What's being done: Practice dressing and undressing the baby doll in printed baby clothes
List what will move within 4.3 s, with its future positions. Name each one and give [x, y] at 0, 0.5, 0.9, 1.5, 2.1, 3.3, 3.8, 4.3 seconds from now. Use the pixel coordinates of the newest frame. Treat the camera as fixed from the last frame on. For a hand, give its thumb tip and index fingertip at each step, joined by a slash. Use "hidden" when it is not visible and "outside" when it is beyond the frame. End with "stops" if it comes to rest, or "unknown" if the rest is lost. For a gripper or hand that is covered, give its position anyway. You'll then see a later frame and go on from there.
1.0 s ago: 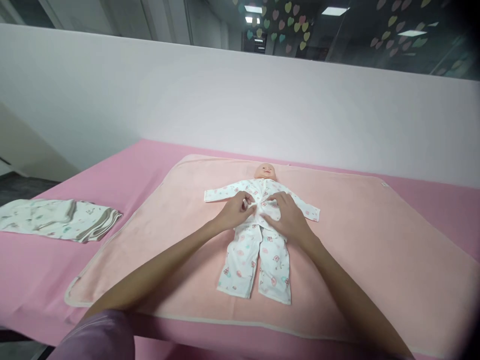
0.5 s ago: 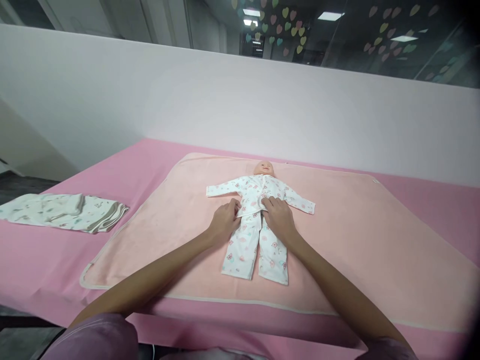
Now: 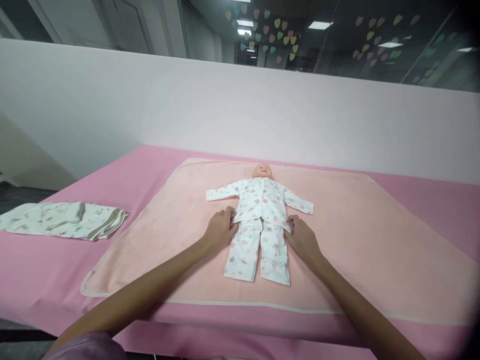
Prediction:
left hand: [234, 224]/[234, 219] [259, 185]/[257, 185] [263, 189]/[260, 191] [263, 186]/[261, 190] [264, 186]/[257, 191] [265, 176]/[262, 180] [261, 179]/[261, 180] [261, 178]/[260, 179]
right hand: [289, 231]/[289, 225] [268, 186]/[266, 182] [266, 185]/[265, 185] [266, 186]/[266, 187] [263, 189]/[266, 189] [263, 178]/[265, 179] stops

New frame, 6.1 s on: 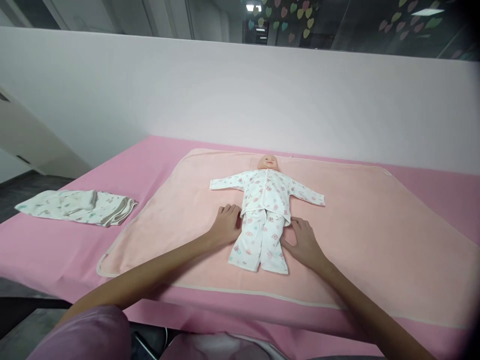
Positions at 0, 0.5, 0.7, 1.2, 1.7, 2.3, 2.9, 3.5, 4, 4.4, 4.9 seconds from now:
left hand: [245, 225]/[241, 221] [257, 249]/[256, 234] [246, 259]/[239, 239] [242, 296]/[256, 273] [267, 187]/[261, 192] [265, 186]/[261, 191] [268, 177]/[261, 181] [268, 176]/[263, 180] [269, 171]/[260, 174] [267, 171]/[257, 174] [260, 194]/[257, 185]
right hand: [282, 238]/[284, 228] [279, 247]/[276, 241] [284, 258]/[282, 255] [287, 280]/[277, 258] [267, 186]/[271, 193] [266, 187]/[269, 192] [268, 175]/[271, 181] [271, 174]/[270, 179] [267, 169]/[270, 174] [268, 169]/[271, 175] [273, 197]/[273, 192]

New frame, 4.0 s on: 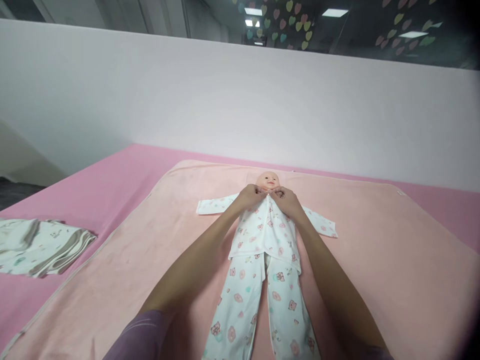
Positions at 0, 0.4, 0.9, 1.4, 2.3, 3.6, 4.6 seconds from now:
white baby shirt with pink print: [266, 226] [266, 227] [267, 221] [269, 224] [220, 241] stops
white baby pants with pink print: [263, 302] [263, 302] [263, 302] [263, 302] [264, 304] [267, 340] hidden
left hand: [271, 194]/[259, 198] [268, 194]/[256, 198] [260, 232]/[256, 218] [240, 228]/[233, 237] [265, 243]/[253, 222] outside/[245, 294] unknown
right hand: [269, 191]/[272, 197] [269, 192]/[273, 198] [279, 239]/[278, 230] [302, 233]/[310, 247] [276, 239]/[291, 234] outside/[287, 297] unknown

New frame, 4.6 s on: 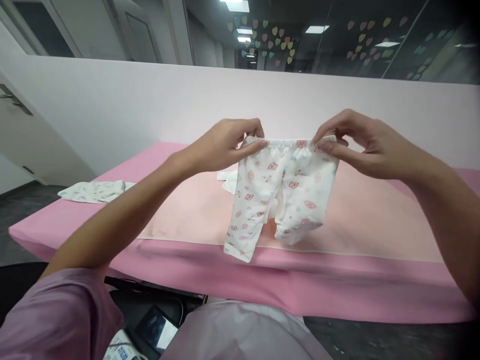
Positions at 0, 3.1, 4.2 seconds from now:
white baby shirt with pink print: [228, 179] [228, 179] [249, 190]
white baby pants with pink print: [279, 193] [88, 219] [88, 219]
left hand: [268, 144]/[258, 145] [61, 189]/[28, 201] [243, 177]/[245, 172]
right hand: [330, 139]/[321, 141] [131, 216]/[146, 208] [256, 171]/[257, 165]

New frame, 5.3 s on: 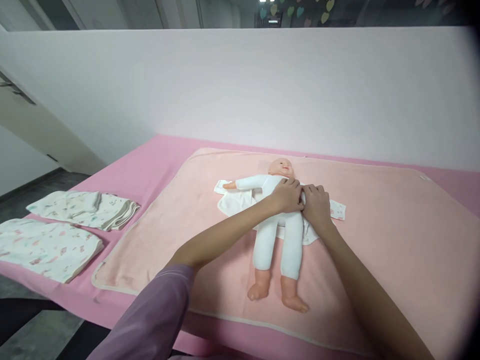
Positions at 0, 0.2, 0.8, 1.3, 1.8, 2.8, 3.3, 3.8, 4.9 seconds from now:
baby doll with white cloth body: [280, 214] [279, 215] [268, 205] [266, 203] [271, 207] [372, 211] [439, 233] [445, 239] [445, 239]
white baby shirt with pink print: [241, 203] [241, 202] [298, 217] [299, 216] [282, 211] [282, 211] [282, 211] [282, 211] [273, 216]
left hand: [303, 203]/[301, 193] [303, 199]/[303, 194] [289, 184]/[286, 175] [283, 181]/[280, 172] [293, 190]/[293, 179] [331, 194]/[321, 188] [387, 215]/[375, 205] [259, 210]/[258, 206] [238, 231]/[243, 225]
right hand: [305, 199]/[301, 191] [308, 199]/[307, 193] [313, 205]/[322, 203] [312, 204]/[322, 202] [324, 207]/[326, 189] [401, 189]/[407, 186] [460, 197]/outside [361, 237]/[362, 239] [304, 242]/[299, 241]

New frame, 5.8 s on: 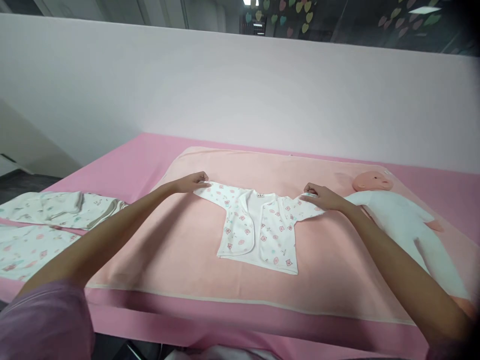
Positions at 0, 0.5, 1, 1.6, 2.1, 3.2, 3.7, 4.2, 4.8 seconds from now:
white baby shirt with pink print: [259, 228] [248, 219] [248, 219] [251, 216] [263, 203] [272, 265] [256, 319] [244, 317] [128, 257]
left hand: [213, 184]/[205, 184] [229, 188]/[224, 186] [248, 186]/[241, 189] [240, 180]/[231, 181] [262, 156]/[250, 162] unknown
right hand: [302, 196]/[308, 198] [252, 215]/[261, 217] [253, 219]/[258, 225] [274, 193]/[279, 193] [280, 175]/[291, 187] [275, 273]/[259, 213] [245, 316]/[241, 195] [223, 325]/[230, 262] [149, 282]/[156, 254]

